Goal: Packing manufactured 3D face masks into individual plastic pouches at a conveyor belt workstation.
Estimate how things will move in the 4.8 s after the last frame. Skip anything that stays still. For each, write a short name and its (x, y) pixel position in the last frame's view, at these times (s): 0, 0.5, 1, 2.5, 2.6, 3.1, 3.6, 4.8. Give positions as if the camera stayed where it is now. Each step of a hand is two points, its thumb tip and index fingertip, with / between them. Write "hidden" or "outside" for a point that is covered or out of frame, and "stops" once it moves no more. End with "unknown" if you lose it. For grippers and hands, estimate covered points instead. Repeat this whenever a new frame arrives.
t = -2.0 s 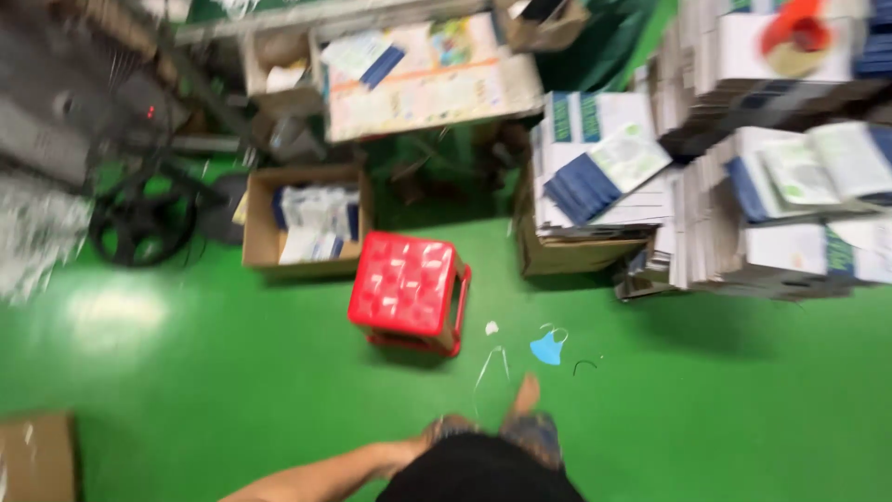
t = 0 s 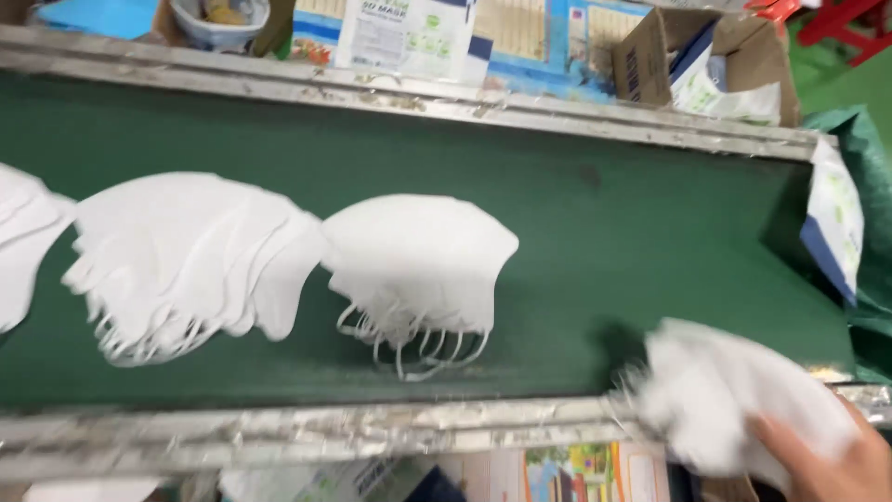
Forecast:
stack of white masks: (739, 397) (691, 479) outside outside outside outside outside hidden
white and blue mask pouch: (388, 471) (388, 471) (388, 471) (418, 492) (413, 486) (418, 485) outside outside
right hand: (765, 408)/(763, 383) outside/(742, 488) outside outside outside outside outside outside

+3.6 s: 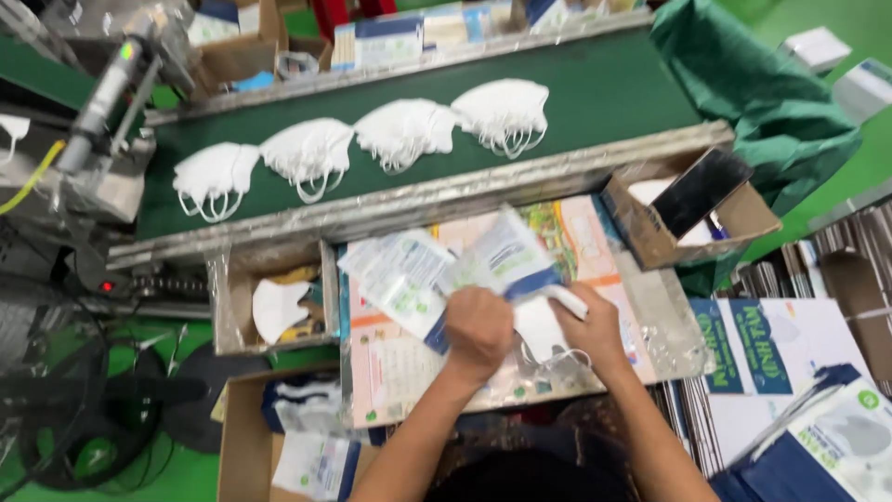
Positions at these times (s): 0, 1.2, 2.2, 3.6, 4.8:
stack of white masks: (502, 112) (502, 112) (502, 112) (562, 273) (570, 340)
white and blue mask pouch: (502, 258) (557, 295) (765, 164) hidden hidden
white and blue mask pouch: (407, 286) (407, 286) (407, 286) (407, 286) (536, 265)
left hand: (508, 313)/(500, 322) (582, 378)/(571, 339) (487, 365)/(477, 328) (546, 308)/(538, 276) (552, 317)/(541, 323)
right hand: (549, 308)/(551, 299) (584, 325)/(575, 300) (700, 129)/(724, 111) (561, 308)/(565, 265) (585, 305)/(589, 293)

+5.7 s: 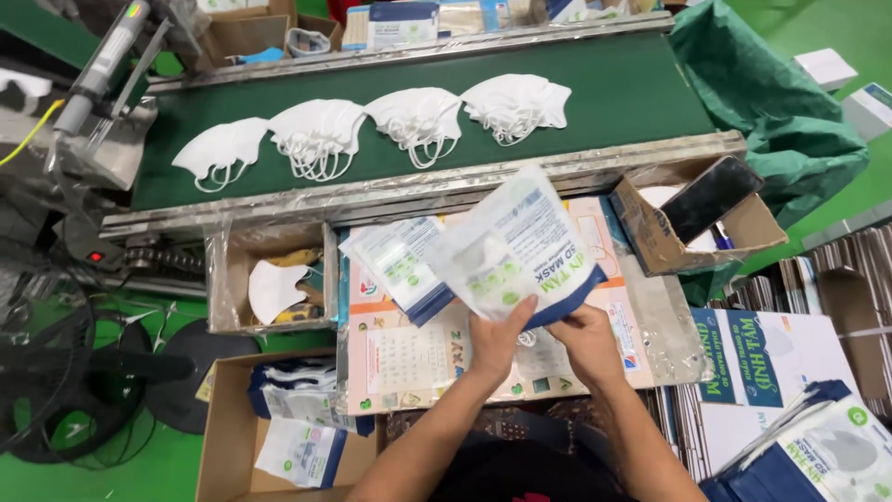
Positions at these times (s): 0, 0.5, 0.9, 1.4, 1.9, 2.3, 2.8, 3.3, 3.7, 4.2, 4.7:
stack of white masks: (516, 106) (516, 106) (516, 106) (516, 106) (516, 106) (514, 139) (572, 247) (555, 290) (600, 357) (550, 337) (566, 367)
white and blue mask pouch: (519, 251) (577, 348) (541, 360) (618, 291) (752, 128) hidden hidden hidden hidden hidden hidden
white and blue mask pouch: (408, 268) (408, 268) (408, 268) (408, 268) (408, 268) (408, 268) (408, 268) (408, 268) (457, 270) (474, 275) (558, 294)
left hand: (536, 306)/(525, 288) (558, 363)/(527, 320) (539, 357)/(535, 352) (504, 317)/(504, 298) (476, 336)/(461, 303) (463, 292)/(444, 258) (537, 317)/(536, 282) (534, 339)/(530, 309) (468, 318)/(470, 314) (491, 325)/(490, 321) (560, 349)/(550, 348)
right hand: (552, 321)/(548, 303) (595, 362)/(574, 349) (555, 358)/(558, 340) (675, 264)/(667, 252) (600, 127)/(627, 115) (560, 172)/(566, 160) (575, 312)/(600, 248) (546, 337)/(555, 281) (599, 350)/(584, 339) (593, 321)/(591, 303) (602, 319)/(607, 299)

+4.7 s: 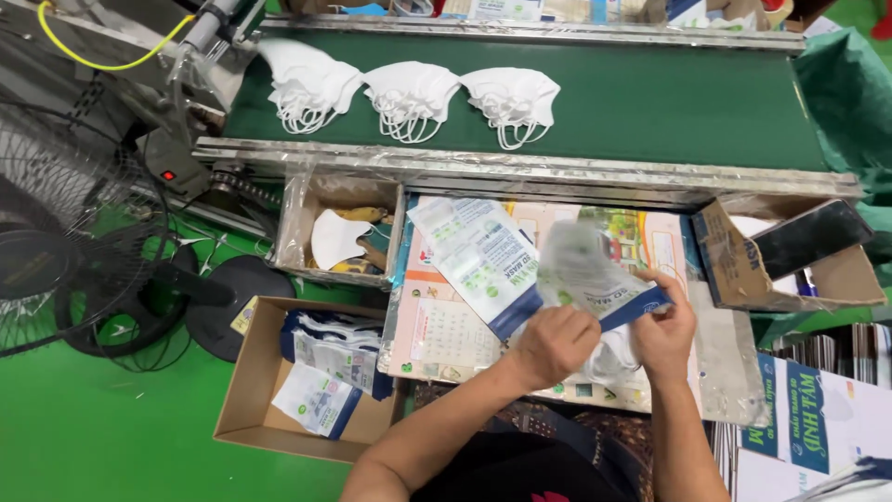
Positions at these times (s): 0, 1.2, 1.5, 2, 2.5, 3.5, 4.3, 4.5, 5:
stack of white masks: (511, 100) (511, 100) (511, 100) (511, 100) (511, 100) (511, 100) (613, 212) (636, 251) (631, 334)
white and blue mask pouch: (596, 276) (613, 349) (599, 362) (570, 359) (570, 353) (803, 132) hidden hidden hidden
left hand: (587, 329)/(577, 328) (632, 368)/(603, 316) (582, 335)/(574, 334) (568, 354)/(561, 350) (562, 346)/(556, 345) (543, 376)/(527, 325) (586, 266)/(579, 209) (588, 281)/(603, 245) (582, 309)/(585, 286)
right hand: (629, 303)/(636, 283) (646, 337)/(631, 322) (621, 355)/(633, 314) (576, 355)/(581, 347) (577, 347)/(583, 337) (808, 144)/(834, 120) (644, 229)/(642, 205) (629, 276)/(659, 220) (619, 321)/(609, 281)

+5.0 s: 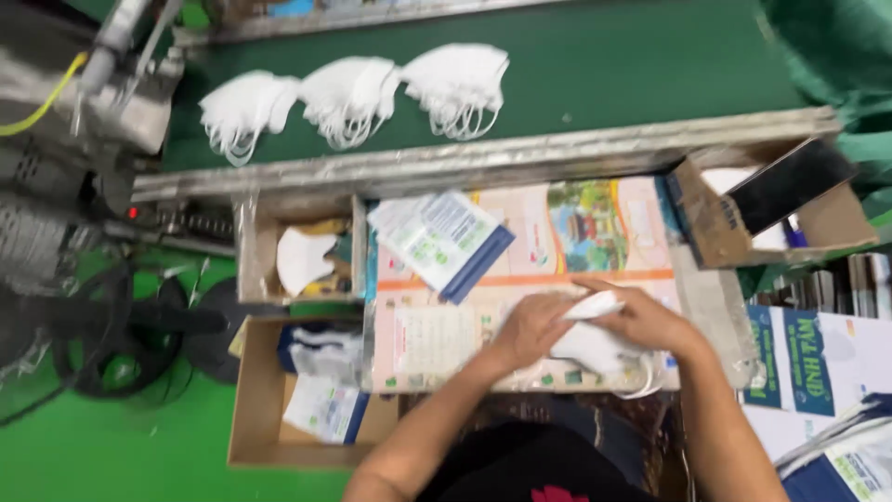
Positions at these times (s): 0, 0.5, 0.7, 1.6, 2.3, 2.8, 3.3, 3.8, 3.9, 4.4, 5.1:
stack of white masks: (596, 339) (617, 336) (564, 337) (591, 451) hidden hidden hidden hidden hidden hidden hidden
stack of white masks: (456, 85) (456, 85) (456, 85) (456, 85) (456, 85) (456, 85) (456, 85) (456, 85) (456, 85) (589, 99) (598, 274)
white and blue mask pouch: (453, 245) (468, 252) (512, 262) (550, 299) (656, 367) outside outside (649, 172) (729, 85) outside outside
left hand: (555, 309)/(556, 285) (491, 288)/(492, 286) (532, 297)/(531, 295) (543, 320)/(535, 297) (620, 373)/(613, 349) (589, 397)/(582, 389) (561, 402)/(554, 394) (500, 302)/(499, 280) (516, 316)/(507, 287) (515, 311)/(491, 275) (580, 295)/(578, 250)
right hand: (593, 318)/(582, 276) (639, 297)/(639, 280) (588, 294)/(583, 277) (589, 329)/(584, 297) (632, 340)/(624, 310) (632, 413)/(649, 380) (593, 380)/(587, 372) (800, 151)/(808, 147) (838, 99)/(864, 91) (604, 113)/(643, 87) (610, 290)/(622, 243)

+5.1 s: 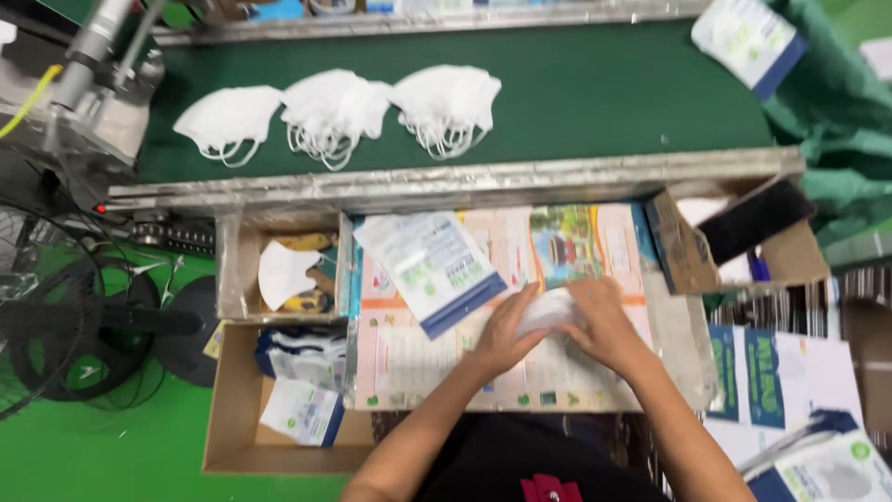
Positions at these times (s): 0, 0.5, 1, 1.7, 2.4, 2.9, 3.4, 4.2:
stack of white masks: (549, 312) (532, 398) (546, 394) (571, 387) (572, 375) hidden hidden hidden
white and blue mask pouch: (442, 275) (442, 275) (428, 286) (536, 305) (564, 279) (605, 349) (559, 410) (518, 402)
left hand: (535, 327)/(533, 285) (487, 347)/(490, 339) (438, 331)/(441, 327) (535, 361)/(527, 367) (567, 343)/(562, 317) (605, 420)/(592, 368) (568, 391)/(551, 389) (521, 392)/(511, 391)
right hand: (562, 323)/(571, 281) (514, 385)/(517, 378) (510, 399)/(502, 388) (579, 341)/(584, 325) (586, 333)/(586, 312) (640, 357)/(632, 347) (586, 403)/(592, 373) (538, 381)/(541, 372)

